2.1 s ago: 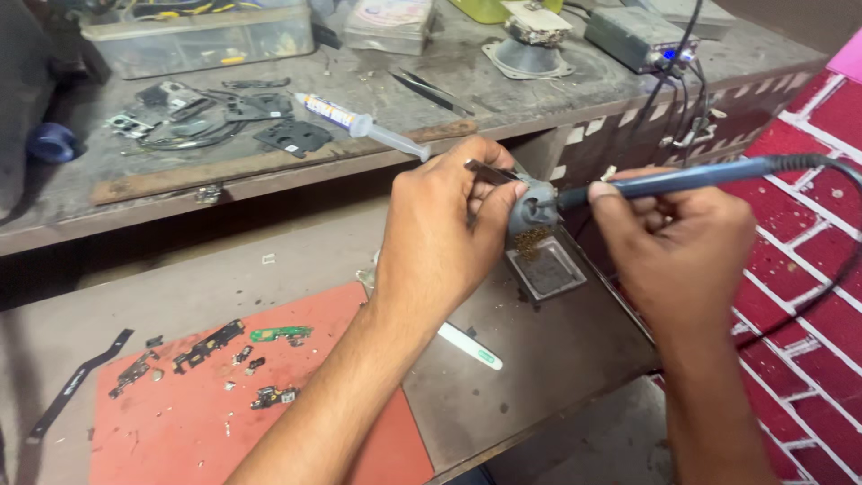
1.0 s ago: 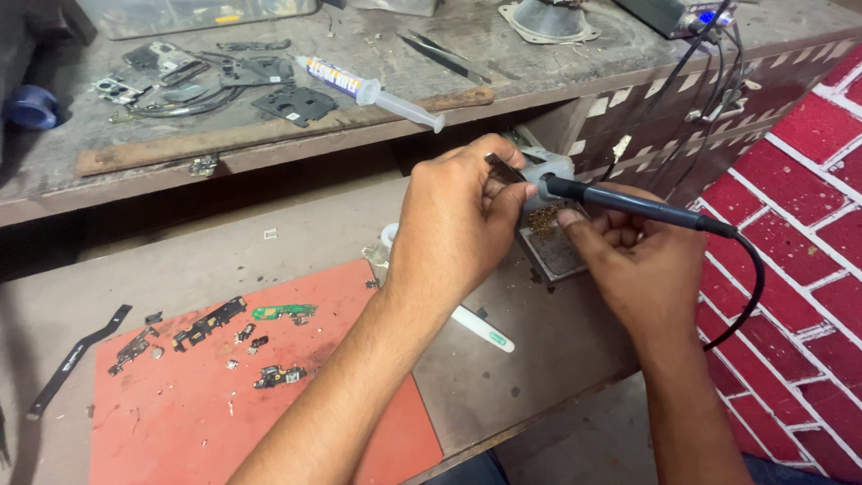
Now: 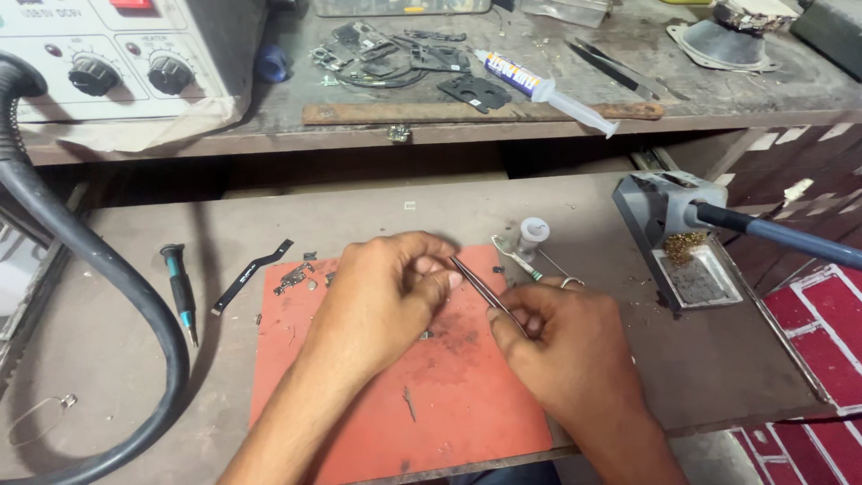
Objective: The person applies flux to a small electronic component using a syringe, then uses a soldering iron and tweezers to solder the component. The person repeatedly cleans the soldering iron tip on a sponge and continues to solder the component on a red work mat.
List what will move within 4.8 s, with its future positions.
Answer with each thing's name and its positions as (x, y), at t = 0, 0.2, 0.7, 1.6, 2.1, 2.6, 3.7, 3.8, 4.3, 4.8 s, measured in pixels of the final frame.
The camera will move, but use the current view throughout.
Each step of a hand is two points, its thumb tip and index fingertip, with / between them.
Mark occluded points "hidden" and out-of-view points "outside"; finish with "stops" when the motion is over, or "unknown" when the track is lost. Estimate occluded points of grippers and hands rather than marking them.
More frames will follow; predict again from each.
flux paste syringe: (543, 90) (543, 90) (543, 90) (562, 86) (627, 124) (593, 193) (554, 249) (547, 259) (535, 281) (535, 287)
left hand: (449, 276)/(451, 255) (454, 285)/(459, 264) (525, 153)/(524, 125) (524, 102)/(533, 63) (563, 110)/(573, 94) (524, 189)/(530, 178) (434, 286)/(435, 260) (408, 286)/(413, 259) (393, 318)/(399, 293) (398, 336)/(401, 308)
right hand: (499, 318)/(508, 298) (490, 327)/(509, 308) (616, 150)/(659, 111) (544, 89)/(561, 64) (634, 137)/(652, 102) (645, 217)/(696, 169) (550, 260)/(666, 197) (538, 269)/(657, 197) (530, 294)/(626, 221) (531, 296)/(626, 224)

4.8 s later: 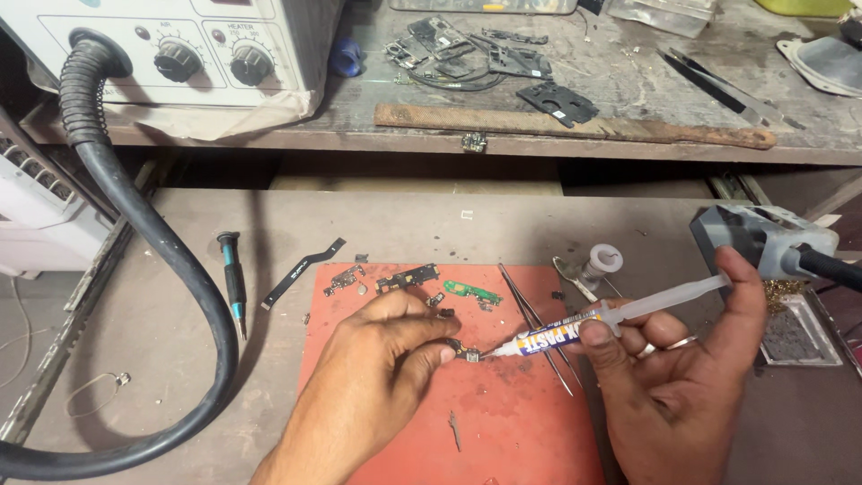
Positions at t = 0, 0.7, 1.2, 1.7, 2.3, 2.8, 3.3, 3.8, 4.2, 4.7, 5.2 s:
flux paste syringe: (602, 318) (601, 321) (599, 321) (600, 322) (598, 320) (586, 317) (586, 318) (590, 316) (592, 318) (574, 346) (570, 349)
right hand: (597, 328)/(716, 260) (597, 329)/(711, 262) (594, 334)/(708, 262) (595, 330)/(710, 264) (595, 326)/(713, 261) (580, 329)/(696, 258) (578, 328)/(700, 255) (584, 326)/(705, 254) (587, 332)/(711, 259) (558, 364)/(702, 313) (555, 367)/(692, 319)

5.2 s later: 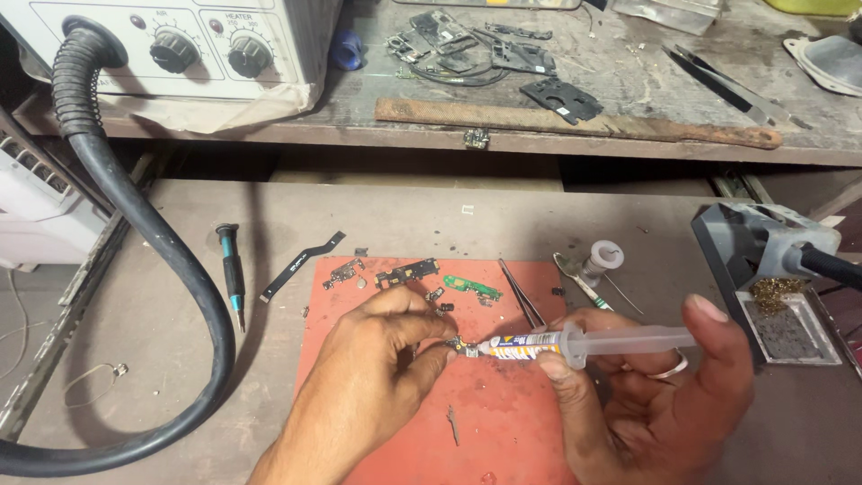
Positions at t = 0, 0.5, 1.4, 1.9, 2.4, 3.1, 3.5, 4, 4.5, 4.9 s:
flux paste syringe: (571, 345) (569, 345) (568, 346) (569, 347) (572, 347) (593, 345) (588, 341) (584, 337) (577, 340) (578, 342)
right hand: (556, 363)/(696, 315) (552, 365)/(693, 315) (549, 362)/(690, 313) (556, 365)/(698, 315) (551, 362)/(693, 315) (578, 363)/(725, 312) (571, 359)/(715, 306) (565, 354)/(711, 308) (564, 359)/(703, 307) (563, 363)/(702, 311)

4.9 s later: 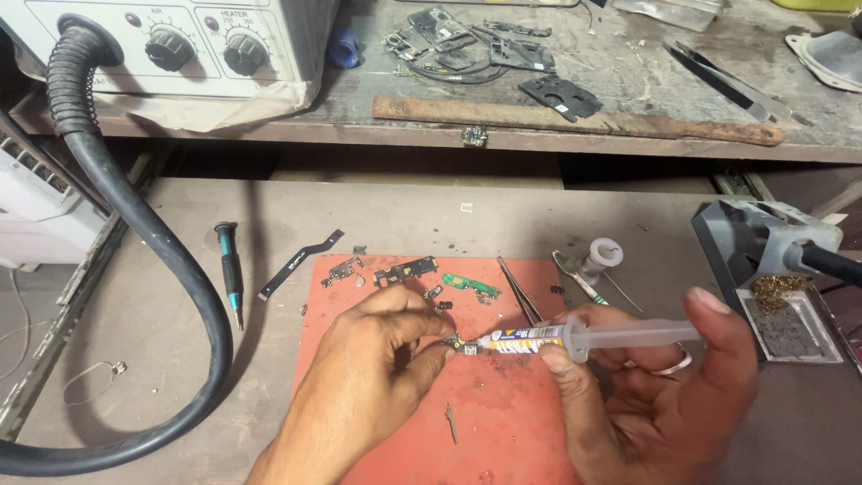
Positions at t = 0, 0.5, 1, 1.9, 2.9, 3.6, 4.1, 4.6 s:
flux paste syringe: (575, 338) (588, 337) (582, 335) (593, 337) (588, 334) (585, 321) (569, 325) (560, 329)
left hand: (442, 359)/(449, 333) (442, 358)/(449, 332) (440, 358)/(449, 327) (441, 358)/(450, 327) (439, 359)/(448, 328) (426, 337)/(438, 315) (417, 335)/(439, 319) (428, 344)/(443, 326)
right hand: (561, 360)/(699, 307) (568, 352)/(714, 309) (566, 358)/(705, 303) (575, 351)/(720, 296) (572, 354)/(713, 297) (565, 335)/(724, 274) (551, 344)/(694, 289) (546, 347)/(689, 294)

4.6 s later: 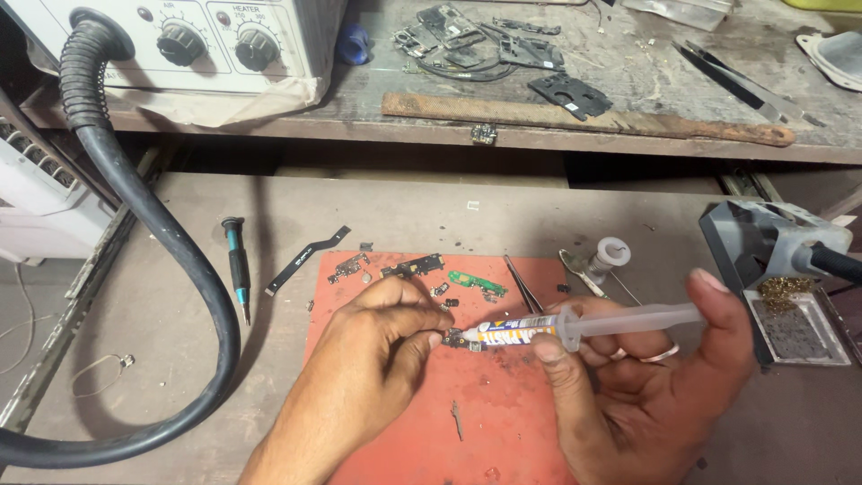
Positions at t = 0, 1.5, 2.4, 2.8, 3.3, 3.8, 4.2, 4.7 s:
flux paste syringe: (567, 327) (553, 333) (592, 323) (570, 324) stops
left hand: (434, 341)/(449, 322) (423, 344)/(450, 325) (445, 357)/(452, 320) stops
right hand: (552, 345)/(699, 294) (529, 354)/(664, 297) (571, 336)/(721, 291) (551, 338)/(692, 281) (552, 346)/(689, 288) (554, 347)/(690, 291) (556, 347)/(691, 286) (557, 347)/(692, 301)

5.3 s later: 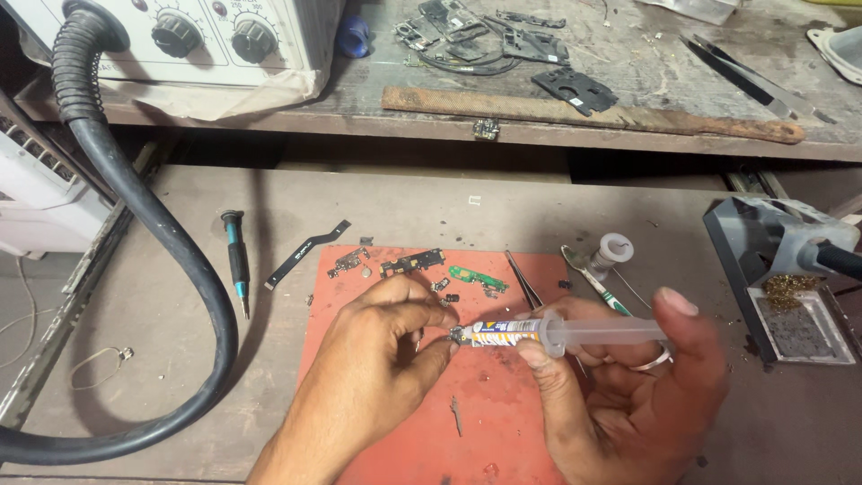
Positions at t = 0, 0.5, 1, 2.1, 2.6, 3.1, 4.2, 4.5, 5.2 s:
flux paste syringe: (552, 333) (556, 334) (576, 330) (573, 328) (573, 329) (578, 330) (556, 335) stops
right hand: (539, 352)/(671, 303) (537, 353)/(670, 304) (557, 351)/(714, 304) (559, 347)/(698, 290) (561, 349)/(699, 291) (563, 348)/(701, 297) (537, 356)/(670, 301) (537, 356)/(669, 308) (548, 351)/(687, 312)

